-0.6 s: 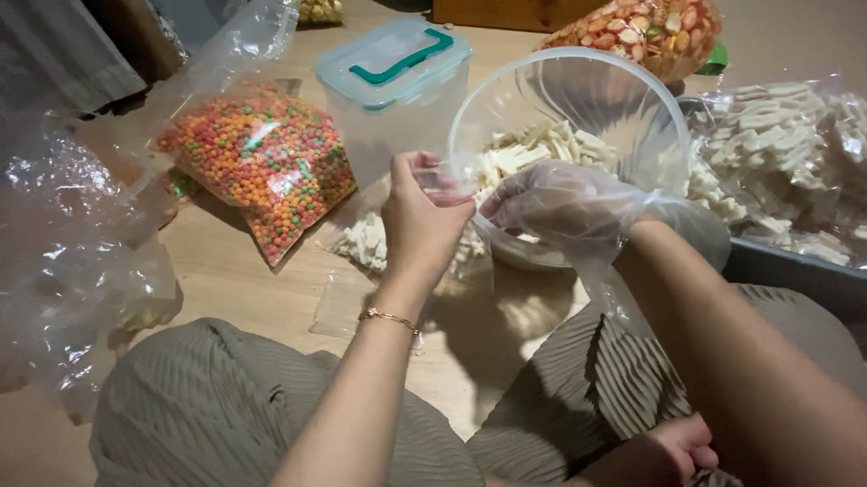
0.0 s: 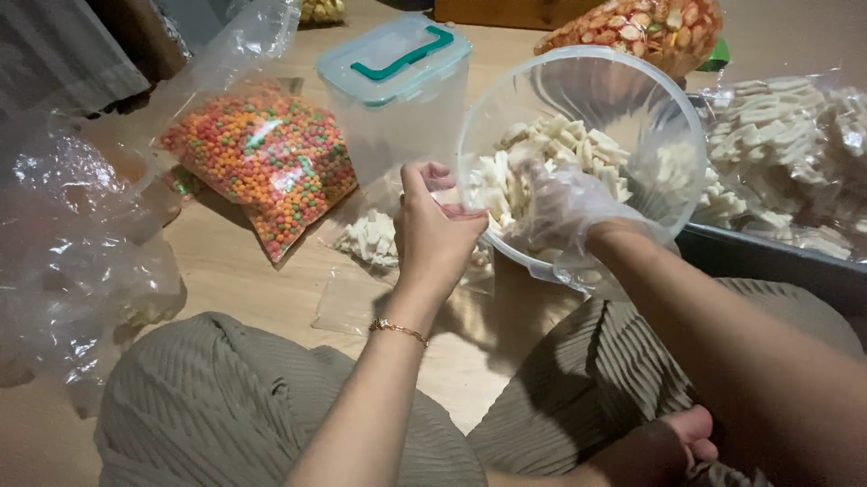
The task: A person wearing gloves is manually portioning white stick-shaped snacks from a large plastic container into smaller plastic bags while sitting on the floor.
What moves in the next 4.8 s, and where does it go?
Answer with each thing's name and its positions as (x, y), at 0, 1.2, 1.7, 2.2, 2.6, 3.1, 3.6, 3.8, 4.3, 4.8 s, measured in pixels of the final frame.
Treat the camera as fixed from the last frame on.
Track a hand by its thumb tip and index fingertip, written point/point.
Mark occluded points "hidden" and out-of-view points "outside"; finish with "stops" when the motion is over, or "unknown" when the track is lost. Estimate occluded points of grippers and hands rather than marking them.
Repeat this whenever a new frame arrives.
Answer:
round clear plastic tub of white snacks: (580, 169) (559, 173) stops
small clear plastic snack bag: (458, 227) (428, 209) (434, 210) (436, 205) (433, 202) (440, 207) (441, 210) (426, 223) (397, 255) (422, 276)
handful of white stick snacks: (539, 189) (586, 139) (573, 110) (497, 155) (475, 165) (454, 184) hidden hidden hidden hidden
left hand: (483, 219)/(443, 176) (442, 218)/(396, 159) (456, 213)/(410, 144) (454, 228)/(423, 157) (436, 235)/(414, 159) (455, 237)/(422, 168) (449, 237)/(426, 167) (426, 221)/(387, 168) (402, 204)/(372, 216) (433, 244)/(397, 232)
right hand: (503, 254)/(525, 184) (559, 146)/(561, 120) (559, 95)/(555, 101) (515, 177)/(475, 147) (505, 160)/(444, 157) (479, 195)/(449, 161) (443, 194)/(445, 184) (435, 177)/(447, 187) (486, 249)/(483, 233) (487, 314)/(501, 307)

